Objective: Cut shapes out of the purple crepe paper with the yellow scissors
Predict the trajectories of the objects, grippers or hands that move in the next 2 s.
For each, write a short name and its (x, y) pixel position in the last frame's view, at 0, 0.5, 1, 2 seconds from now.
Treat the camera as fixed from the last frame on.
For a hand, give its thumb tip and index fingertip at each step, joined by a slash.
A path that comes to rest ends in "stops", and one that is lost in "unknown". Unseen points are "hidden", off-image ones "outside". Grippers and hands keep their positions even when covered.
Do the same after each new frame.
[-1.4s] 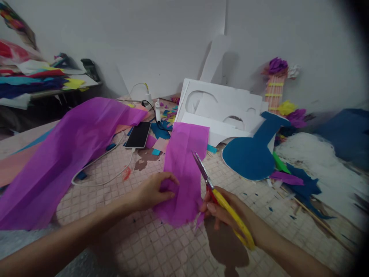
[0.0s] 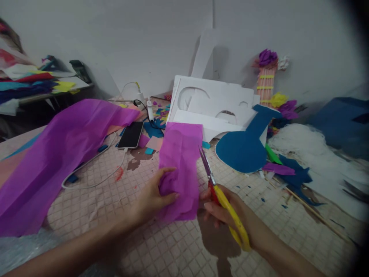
yellow and red scissors: (214, 185) (208, 188) (212, 180) (222, 179)
left hand: (178, 195)/(175, 171) (176, 193)/(155, 161) (162, 196)/(164, 188) (199, 190)/(196, 185)
right hand: (203, 204)/(206, 201) (197, 207)/(204, 201) (202, 201)/(205, 194) (212, 199)/(216, 194)

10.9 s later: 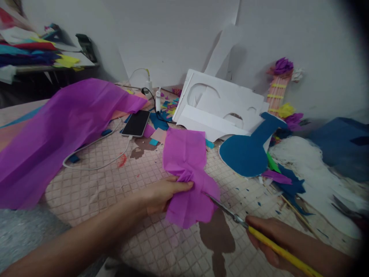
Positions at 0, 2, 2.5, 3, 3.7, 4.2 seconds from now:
yellow and red scissors: (245, 225) hidden (268, 202) (235, 184) (255, 181) (260, 185)
small purple crepe paper sheet: (188, 175) (188, 177) (192, 181) (194, 189) stops
left hand: (198, 185)/(198, 185) (198, 187)/(199, 187) (203, 194)/(201, 189) (210, 209)/(207, 200) (199, 213)/(197, 206) (206, 210)/(206, 205)

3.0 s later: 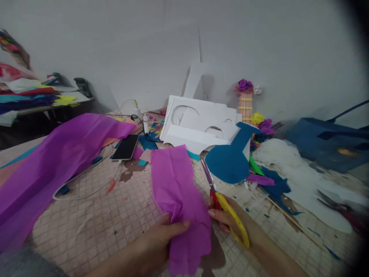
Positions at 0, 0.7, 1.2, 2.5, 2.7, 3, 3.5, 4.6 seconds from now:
yellow and red scissors: (215, 193) (233, 188) (236, 190) (231, 194) (229, 193) (232, 193) (232, 193) (261, 208)
small purple crepe paper sheet: (179, 204) (179, 205) (179, 205) (197, 205) (199, 207) (195, 202) (193, 208) (189, 206)
left hand: (193, 222)/(193, 213) (183, 227)/(184, 221) (189, 223)/(192, 219) (153, 187)/(147, 165) (153, 180)/(154, 168) (213, 245)/(224, 245) (231, 271)/(233, 269) (210, 191)/(206, 190)
right hand: (206, 212)/(212, 209) (222, 201)/(221, 197) (225, 199)/(229, 203) (227, 212)/(231, 209) (225, 209)/(229, 205) (226, 207)/(231, 206) (227, 207)/(233, 205) (254, 229)/(256, 220)

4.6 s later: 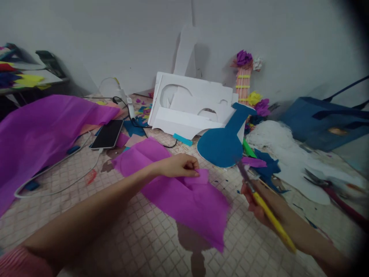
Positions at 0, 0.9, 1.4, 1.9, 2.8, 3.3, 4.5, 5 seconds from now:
yellow and red scissors: (253, 191) (246, 183) (262, 186) (255, 196) (246, 210) (235, 207) stops
small purple crepe paper sheet: (178, 194) (182, 192) (184, 200) (170, 202) (168, 201) stops
left hand: (201, 177)/(196, 176) (187, 181)/(184, 174) (178, 167)/(176, 161) (192, 184)/(194, 175) (204, 184)/(202, 182) stops
right hand: (244, 211)/(246, 203) (232, 198)/(238, 195) (242, 200)/(246, 197) unknown

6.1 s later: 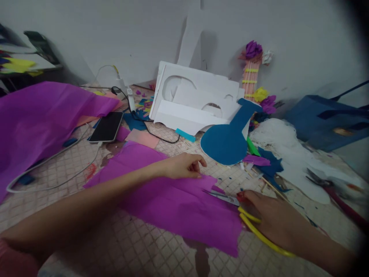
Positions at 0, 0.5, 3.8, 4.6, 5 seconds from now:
yellow and red scissors: (239, 203) (235, 200) hidden (233, 207) (234, 207)
small purple crepe paper sheet: (169, 199) (166, 199) (163, 209) stops
left hand: (201, 178)/(206, 170) (196, 182)/(206, 185) (194, 181)/(201, 187) (194, 194)/(208, 188) (192, 197)/(206, 188)

